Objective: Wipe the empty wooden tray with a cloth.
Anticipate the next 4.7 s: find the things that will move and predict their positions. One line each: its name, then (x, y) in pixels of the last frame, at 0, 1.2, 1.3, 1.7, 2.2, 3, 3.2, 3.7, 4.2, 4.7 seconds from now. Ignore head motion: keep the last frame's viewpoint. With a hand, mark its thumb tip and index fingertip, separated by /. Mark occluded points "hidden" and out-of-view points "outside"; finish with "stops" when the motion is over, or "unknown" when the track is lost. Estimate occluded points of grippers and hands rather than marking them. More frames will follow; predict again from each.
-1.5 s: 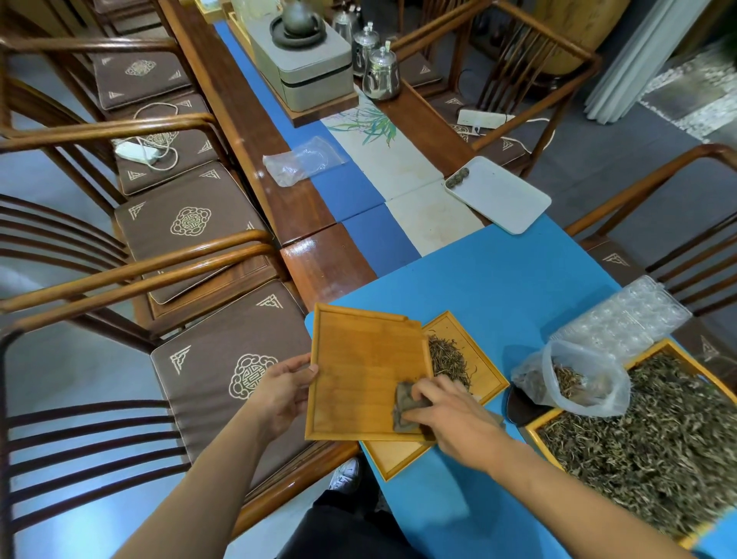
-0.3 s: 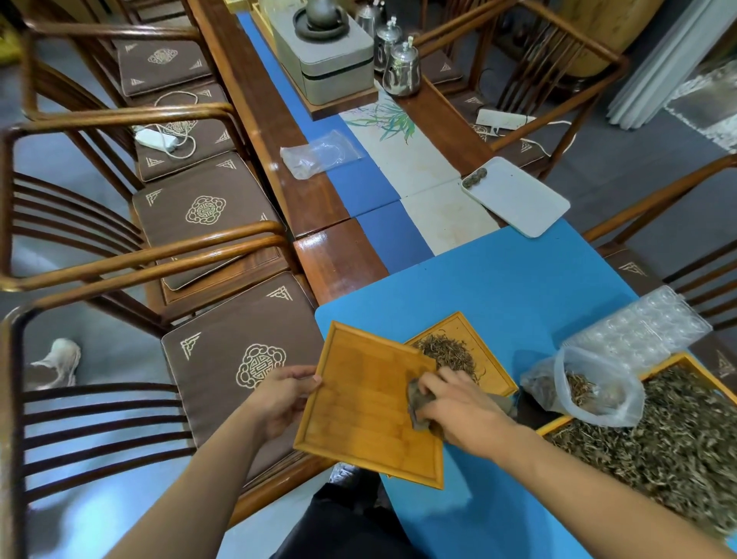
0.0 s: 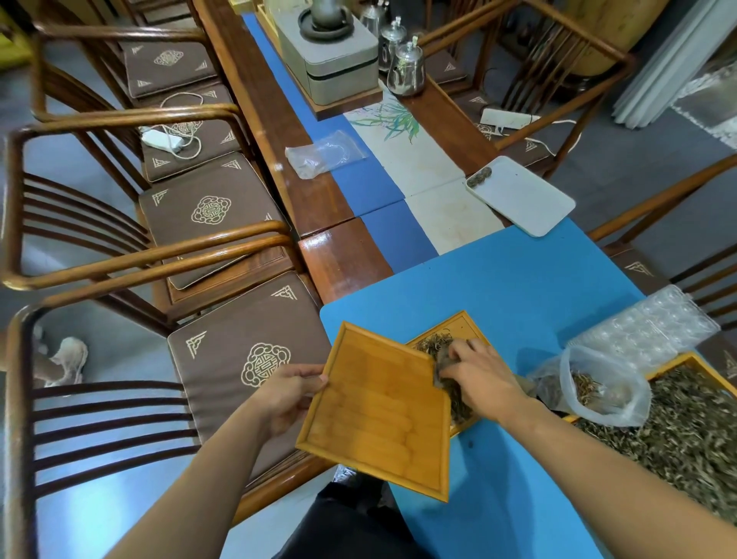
square wooden tray: (378, 409) (368, 403) (367, 398) (361, 383) (462, 451) outside outside outside outside outside
grey-brown cloth: (450, 375) (416, 351) (398, 348) (458, 374) outside outside outside outside outside outside
left hand: (326, 379)/(339, 375) (321, 377)/(334, 372) (322, 374)/(335, 369) (324, 359)/(338, 351) (416, 382)/(427, 379) (483, 512)/(487, 501) (480, 518)/(487, 511) (478, 513)/(494, 519) (479, 507)/(482, 520) (475, 504)/(478, 496)
right hand: (458, 382)/(434, 374) (421, 344)/(405, 330) (406, 352)/(391, 337) (474, 372)/(464, 351) outside outside outside outside outside outside

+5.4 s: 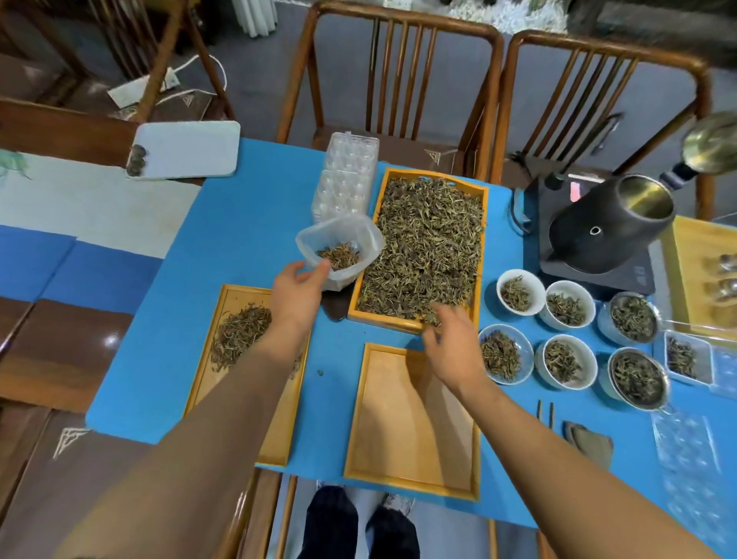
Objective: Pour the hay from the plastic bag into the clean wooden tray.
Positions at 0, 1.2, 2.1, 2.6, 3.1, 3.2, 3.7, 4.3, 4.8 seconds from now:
translucent plastic bag with rolled rim: (340, 250) (436, 393) (422, 432) (421, 420) (428, 408) (431, 410) (435, 414) (423, 413) (410, 396)
left hand: (328, 258)/(308, 263) (408, 393)/(386, 366) (443, 434)/(451, 437) (435, 412)/(457, 432) (416, 384)/(449, 434) (411, 382)/(450, 441) (416, 382)/(449, 446) (411, 387)/(432, 452) (400, 371)/(420, 429)
right hand: (432, 328)/(432, 305) (455, 394)/(421, 390) (454, 436)/(438, 444) (454, 414)/(449, 436) (455, 402)/(461, 417) (458, 401)/(464, 420) (468, 402)/(469, 423) (456, 407)/(458, 429) (444, 400)/(445, 417)

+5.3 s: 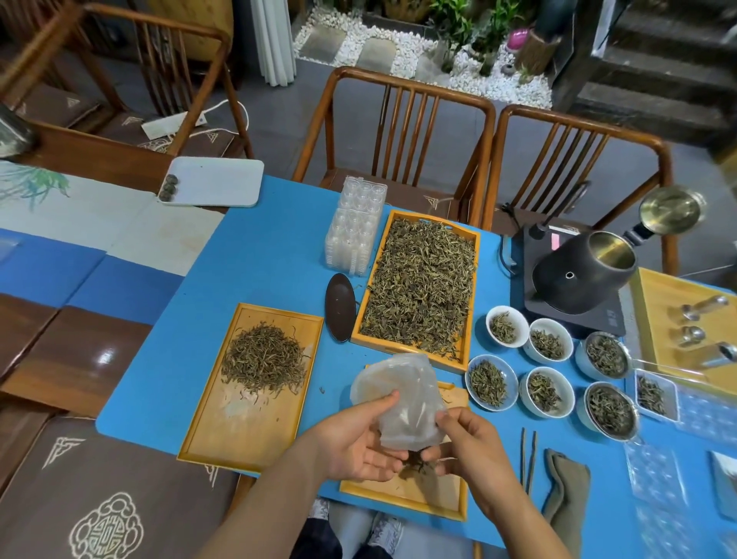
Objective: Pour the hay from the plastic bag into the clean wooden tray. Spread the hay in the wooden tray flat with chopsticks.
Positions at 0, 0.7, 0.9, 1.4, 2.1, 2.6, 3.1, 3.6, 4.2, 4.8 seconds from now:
square wooden tray: (410, 459) (410, 459) (410, 459) (410, 459) (410, 459) (410, 436) (410, 426) (414, 424) (402, 396) (413, 384)
translucent plastic bag with rolled rim: (400, 400) (341, 281) (342, 269) (339, 274) stops
pair of wooden chopsticks: (527, 460) (527, 460) (527, 460) (527, 460) (527, 460) (527, 460) (527, 460) (579, 475) outside outside
left hand: (403, 395)/(408, 436) (330, 308)/(325, 286) (328, 294)/(328, 274) (325, 302)/(312, 278) (352, 427)/(340, 411) (353, 437)/(352, 426) (359, 426)/(352, 408) (361, 436)/(366, 419) (343, 414)/(341, 390) (349, 399)/(358, 376)
right hand: (436, 416)/(433, 431) (358, 323)/(345, 314) (352, 311)/(343, 300) (363, 315)/(365, 294) (485, 471)/(485, 453) (476, 468)/(465, 455) (491, 452)/(486, 439) (518, 491)/(526, 487) (520, 421)/(522, 404) (459, 433)/(449, 403)

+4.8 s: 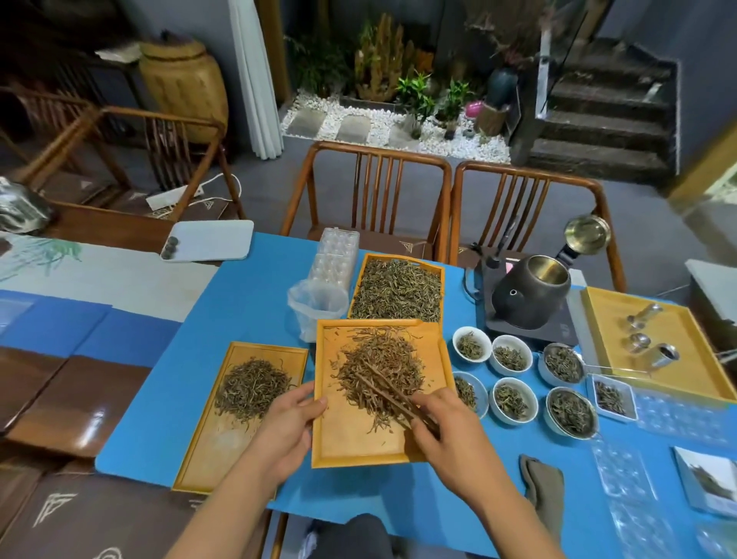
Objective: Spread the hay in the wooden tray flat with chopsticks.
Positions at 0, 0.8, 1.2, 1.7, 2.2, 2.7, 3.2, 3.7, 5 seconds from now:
square wooden tray: (383, 392) (382, 380) (384, 381) (383, 376) (387, 384) (392, 396) (394, 403) (389, 400) (381, 387)
pair of wooden chopsticks: (394, 398) (390, 416) (389, 412) (387, 411) (384, 427) (389, 389) (379, 385) (390, 376) (435, 366)
left hand: (326, 405)/(334, 387) (324, 393)/(332, 376) (324, 394)/(334, 376) (323, 389)/(333, 372) (328, 398)/(335, 381) (331, 406)/(339, 389) (331, 412)/(344, 394) (328, 409)/(335, 389) (311, 395)/(322, 377)
right hand: (414, 418)/(406, 395) (411, 433)/(397, 410) (411, 430)/(397, 405) (408, 431)/(393, 408) (407, 445)/(394, 421) (408, 413)/(397, 390) (398, 408)/(387, 389) (404, 398)/(397, 379) (452, 391)/(444, 373)

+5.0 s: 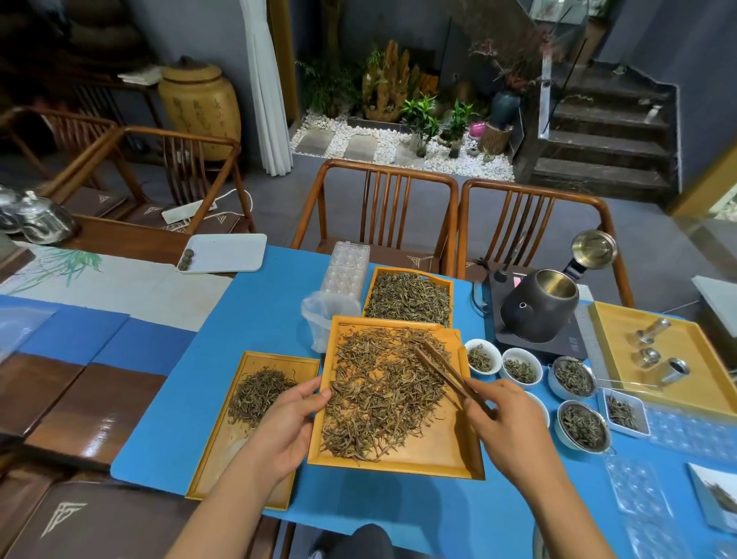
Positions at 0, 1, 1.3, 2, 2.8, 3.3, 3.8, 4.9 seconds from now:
square wooden tray: (395, 395) (386, 376) (380, 364) (373, 354) (377, 355) (382, 357) (386, 361) (388, 366)
pair of wooden chopsticks: (449, 375) (448, 383) (452, 392) (457, 403) (441, 411) (410, 410) (395, 410) (391, 405)
left hand: (329, 401)/(338, 384) (317, 384)/(326, 369) (311, 375)/(319, 362) (305, 367)/(318, 354) (314, 362)/(328, 350) (318, 365)/(330, 354) (318, 368)/(330, 357) (324, 372)/(335, 359)
right hand: (468, 398)/(459, 381) (465, 405)/(452, 385) (469, 416)/(457, 393) (481, 427)/(464, 403) (467, 431)/(449, 406) (435, 428)/(418, 402) (419, 426)/(402, 401) (413, 421)/(394, 395)

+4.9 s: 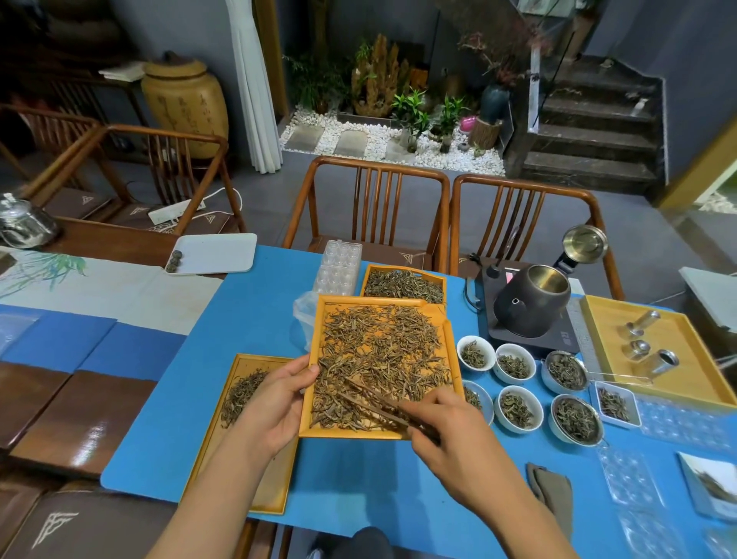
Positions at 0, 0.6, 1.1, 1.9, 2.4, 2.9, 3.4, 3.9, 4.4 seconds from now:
pair of wooden chopsticks: (386, 408) (415, 371) (430, 358) (454, 365) (439, 345) (436, 343) (389, 345) (405, 342) (426, 348)
right hand: (408, 424)/(389, 398) (436, 392)/(421, 371) (449, 382)/(435, 359) (476, 384)/(467, 382) (456, 366)/(445, 356) (455, 362)/(447, 356) (407, 364)/(398, 352) (427, 366)/(415, 352) (443, 372)/(436, 356)

